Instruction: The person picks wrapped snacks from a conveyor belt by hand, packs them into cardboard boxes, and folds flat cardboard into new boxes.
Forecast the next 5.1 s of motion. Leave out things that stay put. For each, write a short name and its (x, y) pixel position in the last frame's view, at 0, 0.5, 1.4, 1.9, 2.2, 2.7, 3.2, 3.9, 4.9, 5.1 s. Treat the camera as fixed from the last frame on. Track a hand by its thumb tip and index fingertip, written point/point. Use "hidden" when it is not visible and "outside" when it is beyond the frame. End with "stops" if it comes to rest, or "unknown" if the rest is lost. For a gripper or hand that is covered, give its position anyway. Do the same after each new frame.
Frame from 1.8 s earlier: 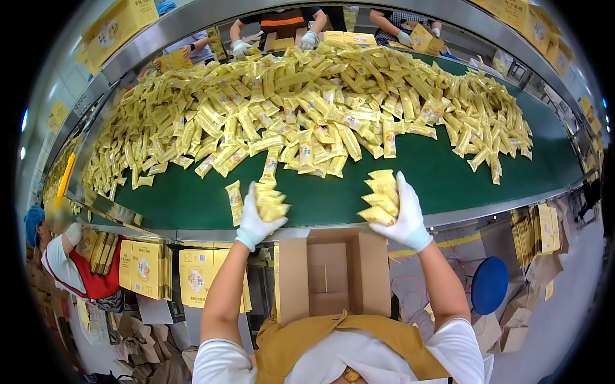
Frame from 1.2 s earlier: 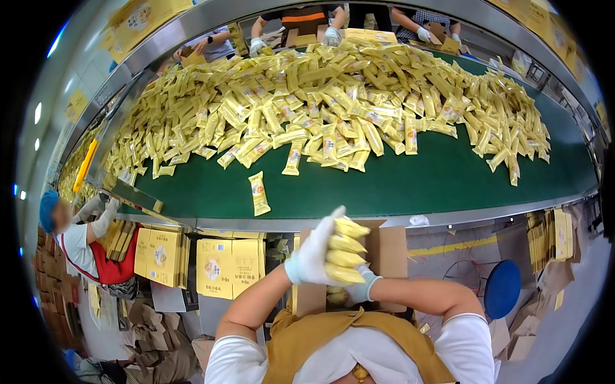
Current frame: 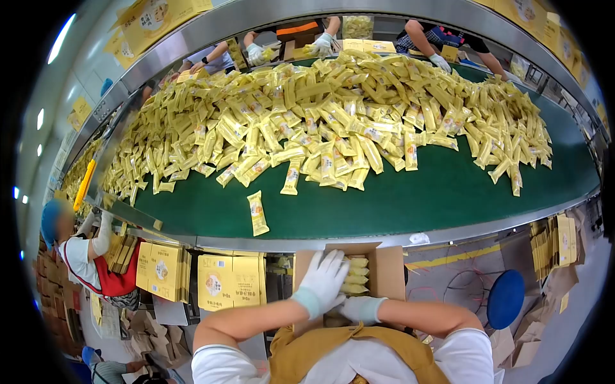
bunch of yellow wrapped snacks: hidden hidden (316, 204) (310, 204) (311, 211) (308, 161) (302, 183) (299, 200) (326, 207) (326, 208)
bunch of yellow wrapped snacks: hidden hidden hidden (390, 216) (387, 203) (385, 167) (391, 201) (395, 183) (392, 207) (392, 205)
left hand: (343, 295)/(344, 265) (319, 278)/(317, 247) (320, 207)/(330, 191) (305, 207)/(310, 181) (304, 214)/(321, 212) (316, 165)/(302, 159) (297, 197)/(295, 176) (307, 222)/(283, 190) (330, 230)/(315, 199) (331, 231)/(318, 193)
right hand: (349, 319)/(334, 313) (387, 273)/(384, 258) (364, 193)/(373, 168) (397, 229)/(398, 205) (394, 216)/(394, 199) (386, 183)/(400, 173) (400, 212)/(401, 196) (389, 200)/(407, 185) (394, 230)/(395, 192) (392, 228)/(399, 181)

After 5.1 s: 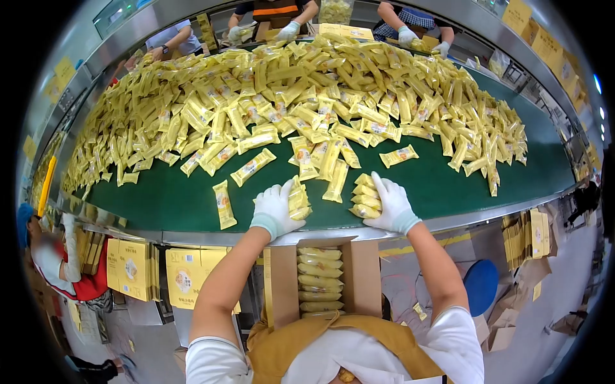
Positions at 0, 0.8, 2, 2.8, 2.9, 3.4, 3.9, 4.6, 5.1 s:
bunch of yellow wrapped snacks: (297, 200) (335, 268) (320, 262) stops
bunch of yellow wrapped snacks: (366, 197) (311, 307) (321, 299) stops
bunch of yellow wrapped snacks: hidden hidden hidden (280, 196) (274, 196) (300, 194) (282, 193) (285, 207) (275, 209)
bunch of yellow wrapped snacks: hidden hidden hidden (381, 205) (389, 203) (350, 186) (353, 176) (357, 208) (327, 295)
left hand: (302, 223)/(288, 183) (336, 297)/(331, 233) (322, 170)/(314, 137) (280, 213)/(273, 185) (272, 211)/(263, 185) (297, 209)/(288, 195) (277, 204)/(268, 190) (283, 222)/(279, 193) (278, 229)/(261, 192)
right hand: (366, 220)/(375, 172) (313, 309)/(296, 287) (322, 177)/(326, 144) (384, 221)/(391, 197) (391, 219)/(399, 200) (355, 202)/(366, 189) (369, 179)/(369, 177) (359, 219)/(363, 196) (336, 309)/(324, 284)

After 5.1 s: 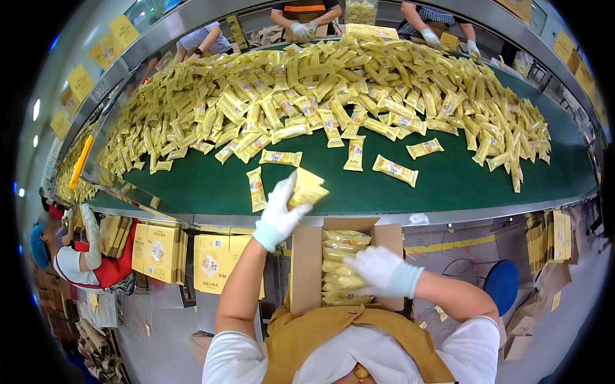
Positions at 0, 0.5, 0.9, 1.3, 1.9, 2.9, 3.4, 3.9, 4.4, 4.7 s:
yellow cardboard box: (347, 265) (347, 265) (347, 265) (344, 277) (368, 215) outside outside stops
bunch of yellow wrapped snacks: (307, 189) (360, 266) (354, 274) hidden hidden hidden hidden hidden hidden hidden
bunch of yellow wrapped snacks: (352, 275) (340, 300) (358, 297) hidden hidden hidden hidden hidden hidden hidden
left hand: (308, 208)/(294, 173) (351, 280)/(360, 253) (360, 308)/(361, 268) (354, 308)/(359, 278) (337, 268)/(312, 232) outside (306, 21)/outside (301, 238)/(308, 217) (316, 253)/(292, 245) (280, 259)/(292, 252)
right hand: (360, 290)/(350, 263) (349, 312)/(345, 293) (379, 253)/(391, 238) (363, 239)/(367, 232) (415, 206)/(418, 211) outside (370, 7)/outside (428, 198)/(423, 186) (385, 247)/(398, 240) (422, 253)/(415, 243)

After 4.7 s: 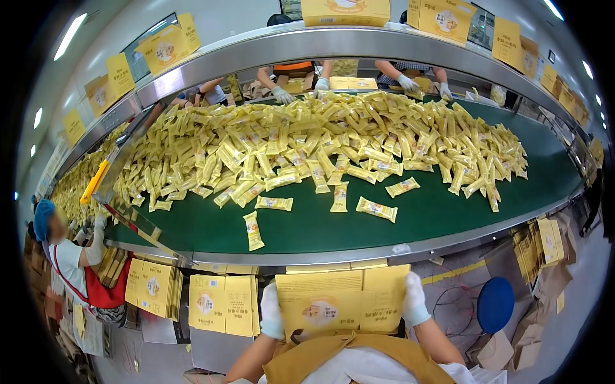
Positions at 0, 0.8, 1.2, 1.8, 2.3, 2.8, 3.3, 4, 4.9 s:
yellow cardboard box: (342, 300) (373, 292) (363, 291) (344, 288) (344, 288) (344, 288) (344, 288) (360, 290) (335, 301)
heap of yellow wrapped snacks: hidden hidden (326, 152) (326, 152) (324, 153) (330, 175) (329, 193) stops
left hand: (276, 289)/(287, 285) (321, 333)/(342, 329) (317, 331)/(340, 313) (294, 176)/(285, 168) (302, 145)/(288, 133) (309, 173)/(306, 155) (297, 207)/(291, 193) (300, 304)/(328, 300) (333, 310)/(316, 306)
right hand: (407, 277)/(400, 270) (412, 282)/(418, 268) (420, 261)/(421, 243) (379, 174)/(383, 165) (350, 136)/(358, 134) (348, 157)/(356, 151) (365, 186)/(373, 169) (426, 249)/(423, 244) (364, 308)/(374, 299)

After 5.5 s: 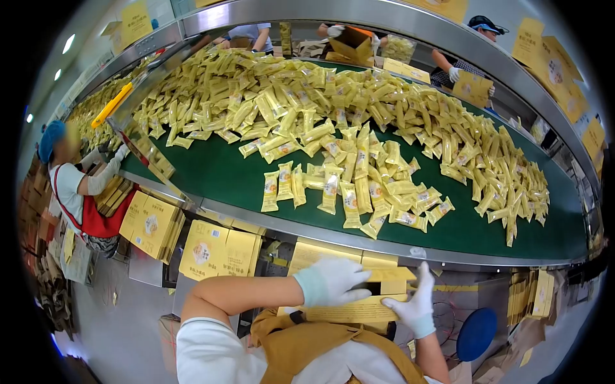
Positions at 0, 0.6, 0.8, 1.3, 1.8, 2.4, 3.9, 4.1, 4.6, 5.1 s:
yellow cardboard box: (354, 297) (386, 268) (373, 284) (356, 287) (351, 285) (347, 282) stops
bunch of yellow wrapped snacks: hidden hidden hidden hidden hidden hidden (334, 202) (336, 213) (338, 171) (332, 199)
bunch of yellow wrapped snacks: hidden hidden hidden hidden hidden hidden (424, 209) (394, 189) (395, 200) (400, 215)
left hand: (360, 300)/(368, 272) (353, 271)/(354, 231) (331, 279)/(351, 278) (315, 278)/(331, 281) (335, 284)/(328, 270) (315, 241)/(316, 222) (331, 209)/(328, 194) (335, 227)/(326, 212) (335, 182)/(328, 168) (330, 209)/(334, 186)
right hand: (382, 303)/(418, 266) (425, 282)/(417, 272) (411, 292)/(435, 266) (384, 306)/(407, 275) (370, 295)/(392, 269) (402, 251)/(413, 235) (418, 220)/(428, 211) (389, 197)/(401, 188) (390, 217)/(402, 210) (399, 232)/(410, 209)

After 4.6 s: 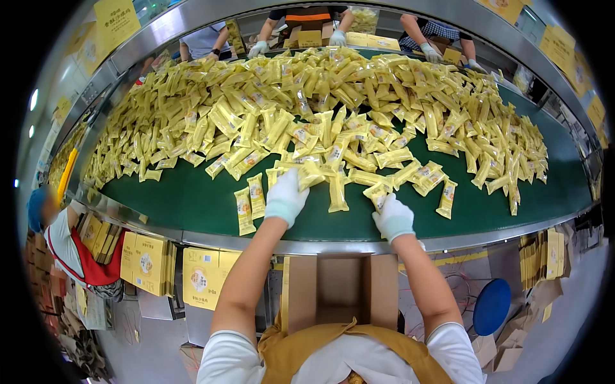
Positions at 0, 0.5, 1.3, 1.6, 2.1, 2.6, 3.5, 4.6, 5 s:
bunch of yellow wrapped snacks: (307, 177) (308, 208) (269, 183) (298, 192) (300, 209) (358, 291) (344, 279) (341, 274) (341, 274)
bunch of yellow wrapped snacks: (380, 195) (387, 213) (362, 187) (372, 208) (383, 204) (331, 316) (340, 308) stops
bunch of yellow wrapped snacks: hidden hidden hidden hidden hidden hidden (437, 183) (412, 208) (414, 217)
left hand: (307, 190)/(296, 176) (309, 220)/(307, 195) (284, 189)/(272, 183) (312, 207)/(280, 188) (308, 235)/(281, 192) (357, 322)/(370, 265) (341, 300)/(350, 283) (302, 206)/(293, 208) (298, 211)/(297, 189)
right hand: (377, 214)/(390, 204) (390, 230)/(398, 204) (363, 208)/(377, 183) (377, 233)/(381, 198) (377, 230)/(402, 184) (335, 312)/(319, 287) (361, 307)/(348, 300) (398, 231)/(398, 205) (418, 221)/(437, 203)

